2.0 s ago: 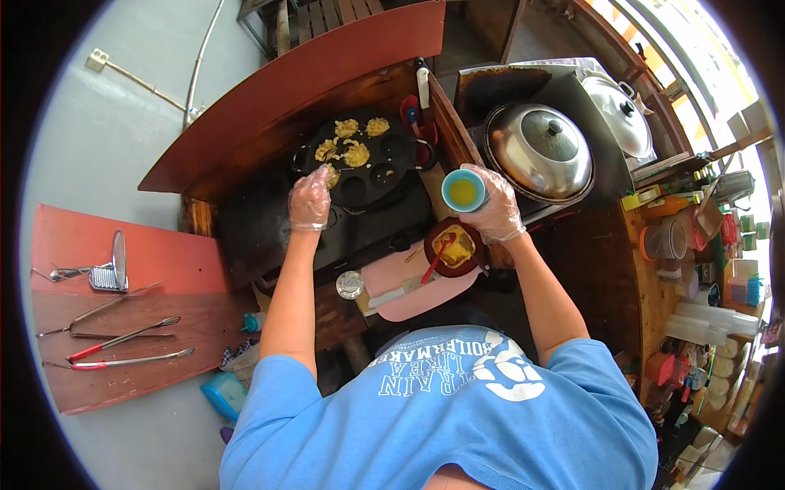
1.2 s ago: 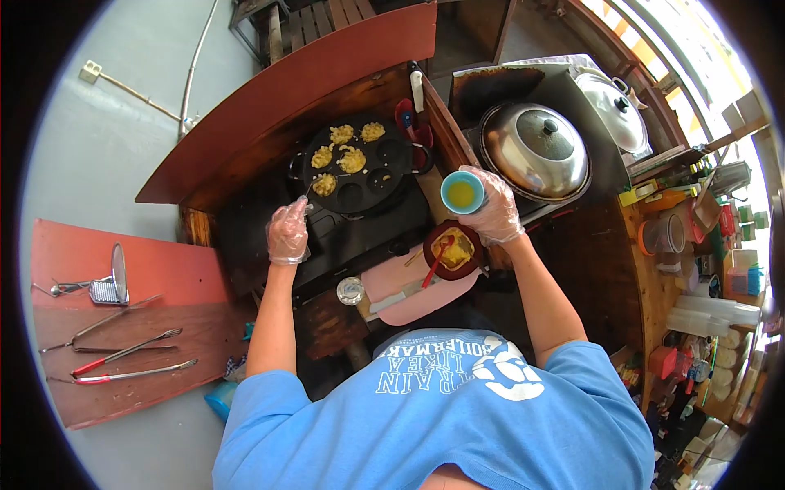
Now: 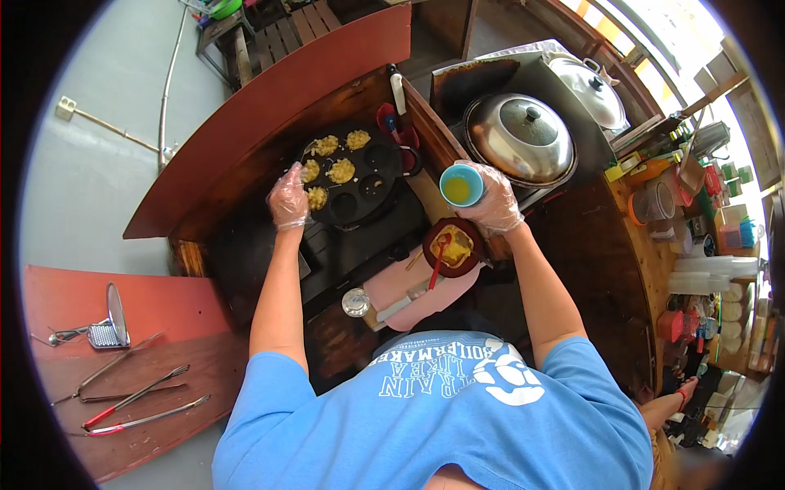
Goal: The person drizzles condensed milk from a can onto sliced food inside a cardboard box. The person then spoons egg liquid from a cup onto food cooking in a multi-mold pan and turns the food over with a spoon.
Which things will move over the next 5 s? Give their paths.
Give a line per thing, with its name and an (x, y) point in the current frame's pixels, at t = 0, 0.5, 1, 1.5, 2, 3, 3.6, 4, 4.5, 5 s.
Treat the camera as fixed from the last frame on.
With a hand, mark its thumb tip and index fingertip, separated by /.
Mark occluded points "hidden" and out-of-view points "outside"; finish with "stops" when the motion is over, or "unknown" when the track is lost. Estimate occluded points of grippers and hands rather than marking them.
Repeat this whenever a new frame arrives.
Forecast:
blue plastic cup: (461, 185) (456, 184) (393, 180) (369, 181) (365, 170) (430, 234) (454, 229) (466, 260) (479, 303) (379, 345)
gold metal spoon: (303, 157) (291, 161) (364, 192) (351, 197) (299, 154) (303, 151) (397, 224) (454, 270) (454, 297) (351, 345)
left hand: (296, 175)/(299, 166) (277, 169)/(279, 169) (344, 207)/(346, 199) (326, 200)/(335, 200) (277, 165)/(279, 162) (285, 156)/(290, 157) (356, 228)/(362, 223) (444, 264)/(434, 261) (508, 311)/(461, 291) (405, 349)/(356, 337)
right hand: (456, 203)/(460, 167) (451, 204)/(455, 169) (400, 198)/(393, 155) (380, 197)/(369, 158) (357, 195)/(372, 164) (421, 260)/(433, 222) (447, 256)/(452, 217) (469, 288)/(461, 253) (487, 331)/(472, 298) (468, 282)/(460, 259)

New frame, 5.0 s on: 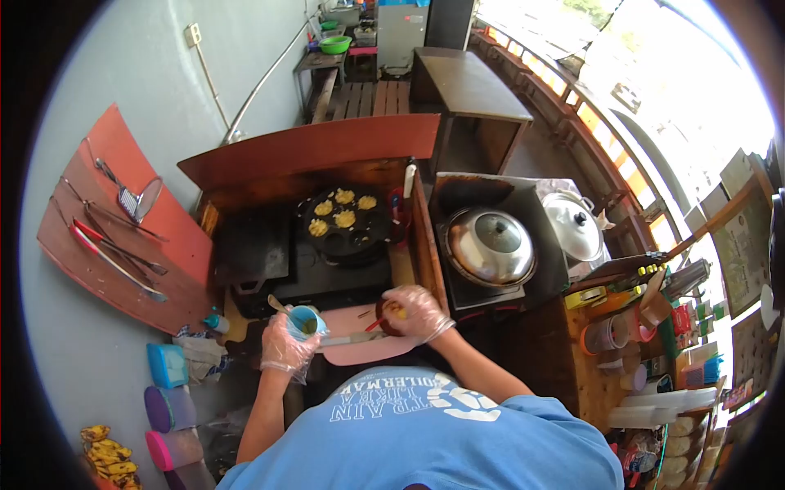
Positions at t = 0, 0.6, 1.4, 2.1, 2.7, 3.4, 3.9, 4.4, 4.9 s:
blue plastic cup: (304, 323) (258, 317) (318, 300) (380, 292) (283, 329) (410, 273) stops
gold metal spoon: (286, 311) (242, 305) (312, 285) (376, 278) (269, 320) (403, 260) stops
left hand: (319, 336)/(292, 310) (271, 326)/(249, 314) (322, 316)/(311, 291) (386, 308)/(375, 281) (290, 340)/(271, 321) (416, 286)/(403, 265) (415, 281)/(406, 272) (419, 270)/(405, 268) (409, 256)/(400, 261)
right hand: (387, 315)/(387, 296) (413, 289)/(414, 283) (429, 283)/(429, 273) (427, 284)/(427, 279) (419, 284)/(422, 282) (445, 278)/(439, 281) (442, 276)/(438, 280) stops

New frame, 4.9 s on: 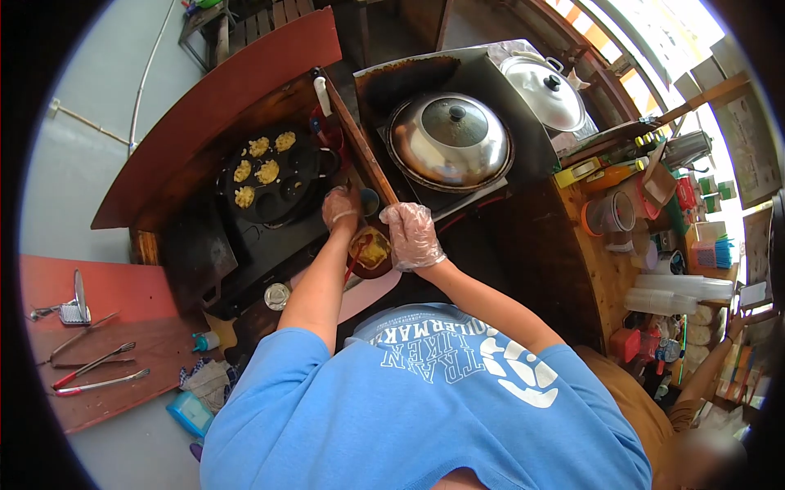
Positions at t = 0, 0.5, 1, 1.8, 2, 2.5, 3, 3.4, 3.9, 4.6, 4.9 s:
gold metal spoon: (350, 189) (355, 202) (334, 219) (281, 199) (286, 199) (252, 183) (242, 181) (244, 188) (232, 214) (267, 263) (278, 263)
left hand: (354, 184)/(347, 191) (361, 203)/(357, 199) (319, 218)/(320, 221) (270, 207)/(264, 203) (270, 208)/(269, 206) (246, 196)/(243, 189) (237, 198)/(238, 188) (232, 201)/(231, 197) (223, 230)/(226, 226) (239, 339)/(234, 341) (223, 340)/(214, 350)
right hand: (391, 212)/(390, 217) (390, 212)/(390, 217) (387, 216)/(388, 219) (389, 213)/(389, 216) (389, 212)/(389, 217) (391, 208)/(390, 215) (392, 209)/(391, 214) (390, 211)/(389, 217) (343, 234)/(347, 233) (265, 265)/(269, 279) (284, 271)/(287, 285)

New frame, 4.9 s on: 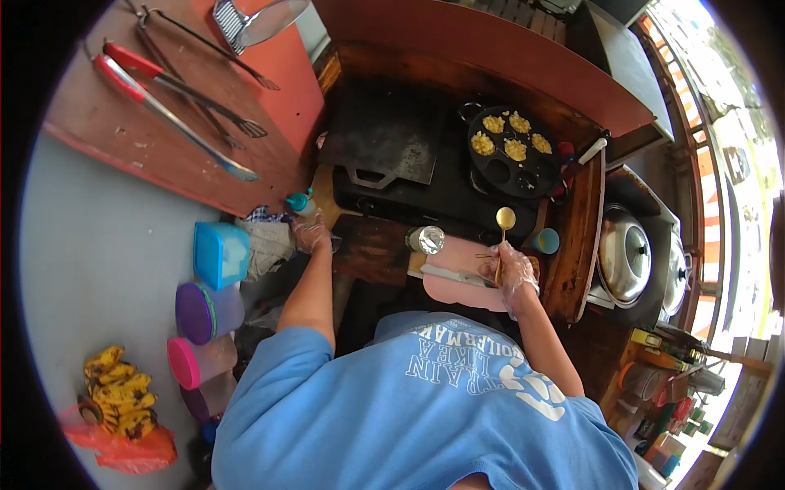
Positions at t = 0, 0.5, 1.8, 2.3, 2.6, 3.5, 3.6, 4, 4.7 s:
gold metal spoon: (504, 233) (515, 225) (558, 189) (556, 175) (549, 155) (518, 111) (515, 110) (543, 110) (558, 129)
squeeze bottle with teal cap: (303, 206) (317, 209) (520, 174) (514, 178) (466, 200) (373, 227) (368, 228) (360, 230) (361, 223)
left hand: (312, 216)/(293, 215) (329, 208)/(307, 204) (510, 192)/(505, 172) (511, 202)/(510, 171) (471, 226)/(458, 190) (389, 243)/(379, 221) (384, 244)/(375, 223) (376, 243)/(368, 225) (376, 238)/(366, 215)
right hand: (501, 242)/(494, 254) (511, 235)/(499, 245) (552, 210)/(547, 215) (551, 191)/(553, 195) (545, 170)/(540, 174) (522, 144)/(522, 138) (516, 140)/(516, 133) (552, 140)/(553, 138) (556, 131)/(564, 137)

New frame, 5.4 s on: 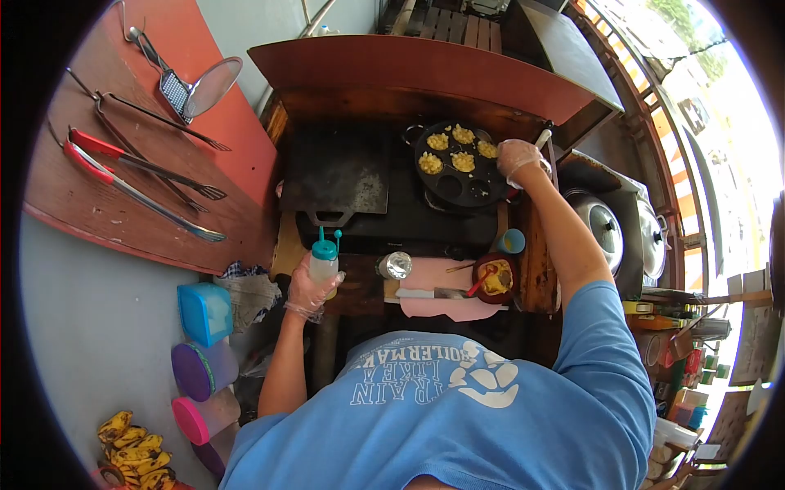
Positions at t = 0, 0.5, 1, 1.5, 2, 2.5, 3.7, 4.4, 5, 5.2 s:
gold metal spoon: (470, 140) (448, 147) (446, 158) (456, 168) (462, 212) (450, 236) (495, 195) (479, 178) (482, 169) (482, 167)
squeeze bottle with teal cap: (324, 266) (319, 267) (311, 265) (276, 257) stops
left hand: (342, 276)/(329, 257) (337, 279)/(323, 261) (330, 275)/(313, 257) (293, 253)/(272, 247) (299, 274)/(282, 267) (444, 267)/(437, 251) (493, 205)/(485, 200) (470, 183)/(466, 180) (468, 180)/(471, 179) (467, 176)/(468, 175)
right hand: (504, 157)/(507, 158) (466, 166)/(469, 167) (463, 177)/(466, 178) (457, 186)/(452, 189) (456, 220)/(447, 222) (431, 245)/(425, 249) (551, 274)/(552, 277) stops

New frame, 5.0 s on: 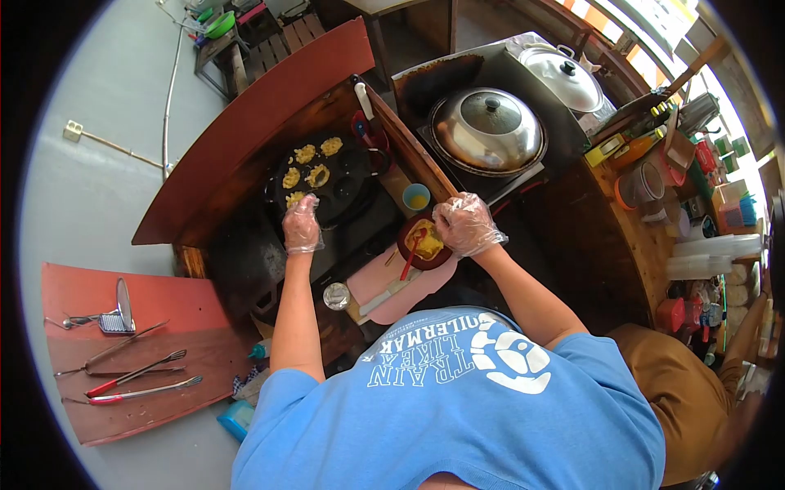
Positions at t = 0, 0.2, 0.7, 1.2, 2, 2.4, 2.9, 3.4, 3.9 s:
gold metal spoon: (314, 181) (312, 180) (302, 190) (297, 195) (289, 187) (297, 192) (253, 173) (291, 193) (295, 177)
left hand: (310, 201)/(314, 197) (306, 200)/(309, 197) (293, 202)/(295, 204) (295, 203)/(293, 203) (286, 203)/(285, 204) (294, 205)/(294, 201) (261, 194)/(260, 188) (294, 204)/(294, 199) (295, 191)/(296, 184)

